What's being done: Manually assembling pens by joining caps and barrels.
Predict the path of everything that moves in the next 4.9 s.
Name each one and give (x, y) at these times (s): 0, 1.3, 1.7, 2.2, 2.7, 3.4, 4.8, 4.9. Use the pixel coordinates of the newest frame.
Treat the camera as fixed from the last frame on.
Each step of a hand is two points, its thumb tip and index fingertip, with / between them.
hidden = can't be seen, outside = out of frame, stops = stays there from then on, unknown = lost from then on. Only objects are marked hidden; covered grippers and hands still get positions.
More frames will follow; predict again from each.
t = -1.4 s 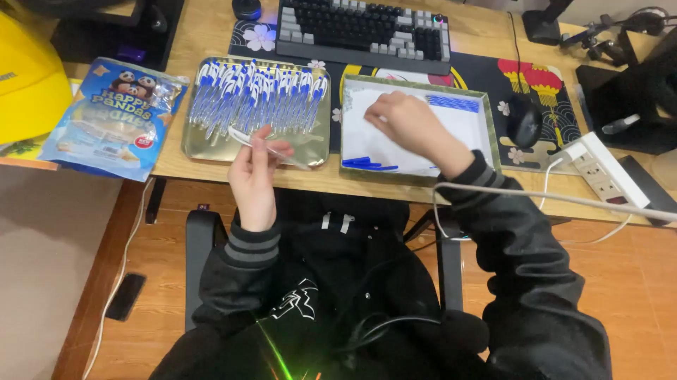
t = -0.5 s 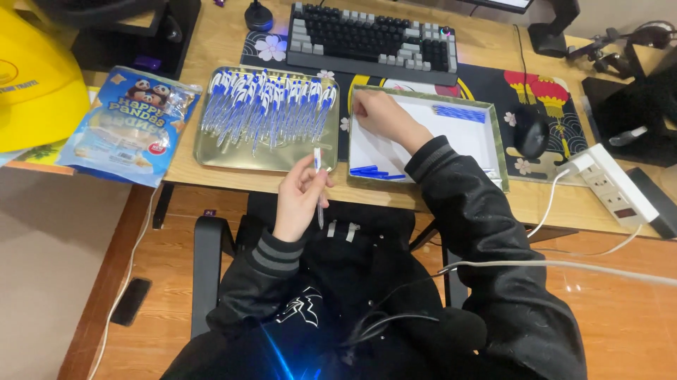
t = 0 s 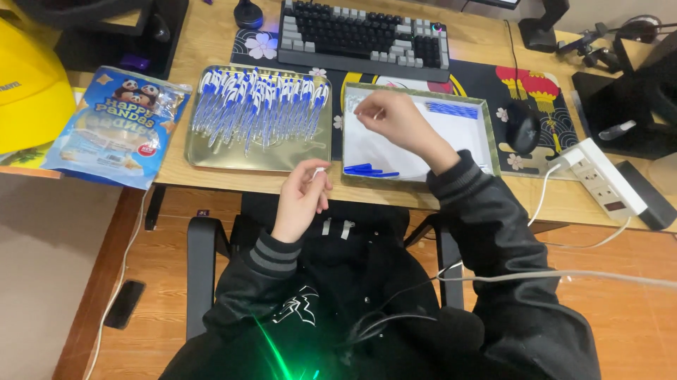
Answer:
clear pen barrel with white clip: (317, 176) (346, 194) (347, 191) (344, 191) (344, 150) (358, 134) (340, 159) (344, 158)
thin blue ink refill: hidden hidden hidden hidden (448, 84) (401, 128) hidden hidden
left hand: (319, 175)/(327, 163) (348, 193)/(357, 182) (349, 189)/(360, 180) (348, 189)/(357, 180) (353, 152)/(360, 140) (373, 133)/(383, 121) (345, 162)/(351, 150) (351, 159)/(356, 148)
right hand: (363, 118)/(356, 111) (357, 189)/(349, 184) (426, 123)/(424, 125) (448, 108)/(447, 112) (448, 93)/(449, 82) (412, 128)/(404, 127) (366, 157)/(365, 153) (366, 161)/(363, 155)

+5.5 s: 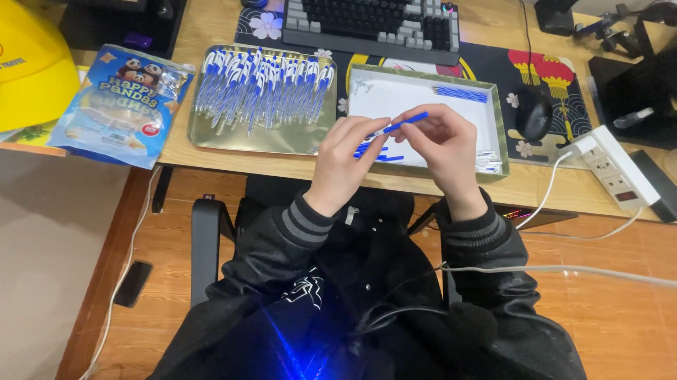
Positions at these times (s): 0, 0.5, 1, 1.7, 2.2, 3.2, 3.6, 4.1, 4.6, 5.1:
clear pen barrel with white clip: (372, 135) (371, 131) (373, 133) (378, 137) (349, 121) (273, 67) hidden hidden hidden hidden
blue pen cap: (407, 121) (405, 119) (403, 123) (390, 133) (357, 118) hidden hidden hidden hidden hidden
clear pen barrel with white clip: hidden hidden hidden hidden hidden (454, 155) (455, 157) (371, 111) (308, 121) (298, 130)
left hand: (384, 136)/(393, 119) (381, 134)/(386, 119) (383, 137)/(387, 123) (383, 140)/(389, 128) (350, 129)/(355, 115) (286, 50)/(286, 69) (309, 67)/(312, 84) (372, 120)/(380, 108) (314, 133)/(307, 121) (299, 134)/(298, 131)
right hand: (399, 126)/(402, 112) (395, 121)/(392, 115) (391, 127)/(389, 119) (393, 134)/(391, 130) (427, 136)/(415, 133) (453, 152)/(451, 152) (457, 150)/(456, 155) (394, 93)/(395, 76) (374, 95)/(372, 94) (400, 101)/(392, 86)

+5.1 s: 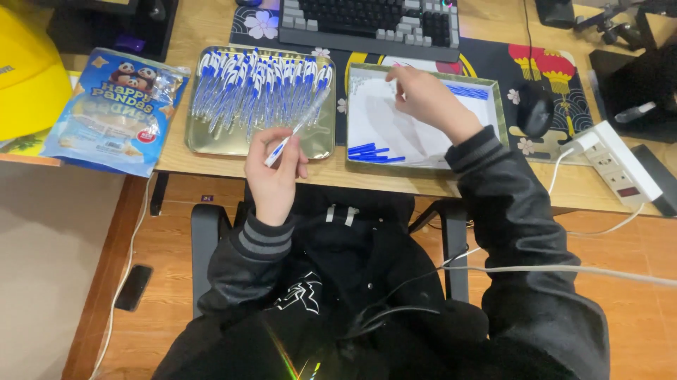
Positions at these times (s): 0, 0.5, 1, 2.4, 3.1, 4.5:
clear pen barrel with white clip: (293, 135) (319, 178) (371, 181) (345, 178) (347, 177) (330, 173)
left hand: (295, 139)/(293, 136) (341, 174)/(320, 172) (377, 188)/(386, 171) (359, 178)/(362, 168) (362, 176)/(364, 169) (347, 170)/(349, 161)
right hand: (397, 100)/(388, 85) (515, 289)/(520, 300) (394, 173)/(398, 168) (417, 105)/(416, 101) (456, 87)/(449, 90) (354, 160)/(357, 151)

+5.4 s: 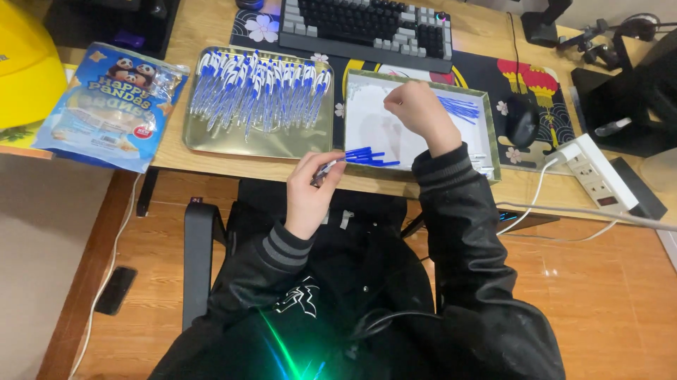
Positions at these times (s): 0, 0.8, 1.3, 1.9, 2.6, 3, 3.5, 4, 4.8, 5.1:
clear pen barrel with white clip: (325, 171) (327, 170) (342, 132) (364, 138) (359, 142) (358, 167) (364, 165) (353, 179) hidden hidden
blue pen cap: hidden (357, 150) (394, 104) (399, 122) (385, 129) (381, 159) (380, 164) hidden hidden hidden
left hand: (343, 164)/(344, 155) (346, 164)/(346, 156) (357, 130)/(364, 115) (376, 140)/(379, 123) (372, 141)/(374, 128) (370, 167)/(379, 158) (371, 166)/(378, 153) (380, 180)/(386, 167) (272, 65)/(272, 63) (279, 70)/(272, 60)
right hand: (386, 107)/(382, 106) (361, 149)/(364, 148) (385, 113)/(390, 105) (384, 127)/(385, 120) (394, 124)/(396, 119) (383, 161)/(383, 157) (390, 161)/(384, 157) (397, 188)/(401, 128) (408, 137)/(406, 137) (423, 153)/(419, 150)

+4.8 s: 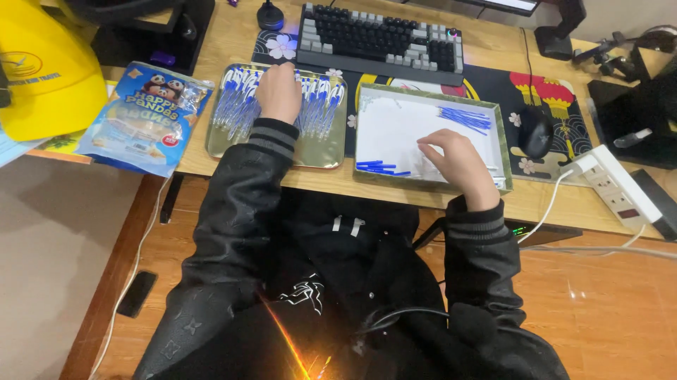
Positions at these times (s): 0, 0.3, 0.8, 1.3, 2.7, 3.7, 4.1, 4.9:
clear pen barrel with white clip: hidden (444, 165) (451, 158) (444, 129) (328, 159) (356, 172) (361, 172) (371, 169)
left hand: (291, 79)/(292, 78) (298, 84)/(292, 74) (291, 83)/(287, 75) (355, 96)/(358, 95) (345, 164)/(347, 147) (366, 176)/(370, 160) (370, 174)/(374, 164) (380, 172)/(383, 163)
right hand: (420, 145)/(418, 146) (436, 163)/(432, 159) (441, 156)/(438, 152) (438, 131)/(438, 123) (390, 121)/(383, 109) (379, 171)/(372, 166) (380, 174)/(371, 169) (460, 122)/(467, 121)

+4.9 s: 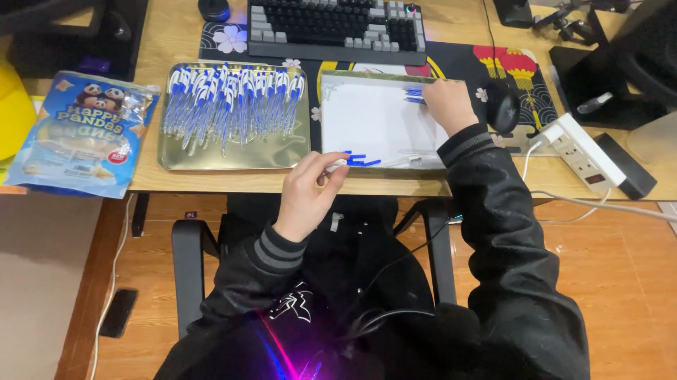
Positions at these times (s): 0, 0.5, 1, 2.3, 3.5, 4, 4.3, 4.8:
clear pen barrel with white clip: (334, 167) (325, 153) (325, 142) (310, 154) (333, 144) (333, 146) (332, 146) (335, 139)
thin blue ink refill: (425, 96) (428, 48) (388, 123) hidden hidden hidden hidden hidden
blue pen cap: hidden hidden hidden (336, 158) (365, 127) (359, 131) (357, 131) (346, 130)
left hand: (344, 169)/(347, 159) (336, 158)/(336, 144) (340, 143)/(344, 125) (324, 153)/(326, 137) (344, 144)/(346, 126) (343, 145)/(344, 134) (341, 146)/(342, 134) (335, 146)/(342, 128)
right hand: (426, 103)/(433, 101) (427, 68)/(430, 45) (392, 124)/(386, 118) (337, 155)/(332, 151) (360, 129)/(366, 121) (348, 136)/(353, 124) (369, 126)/(367, 123) (356, 136)/(344, 127)

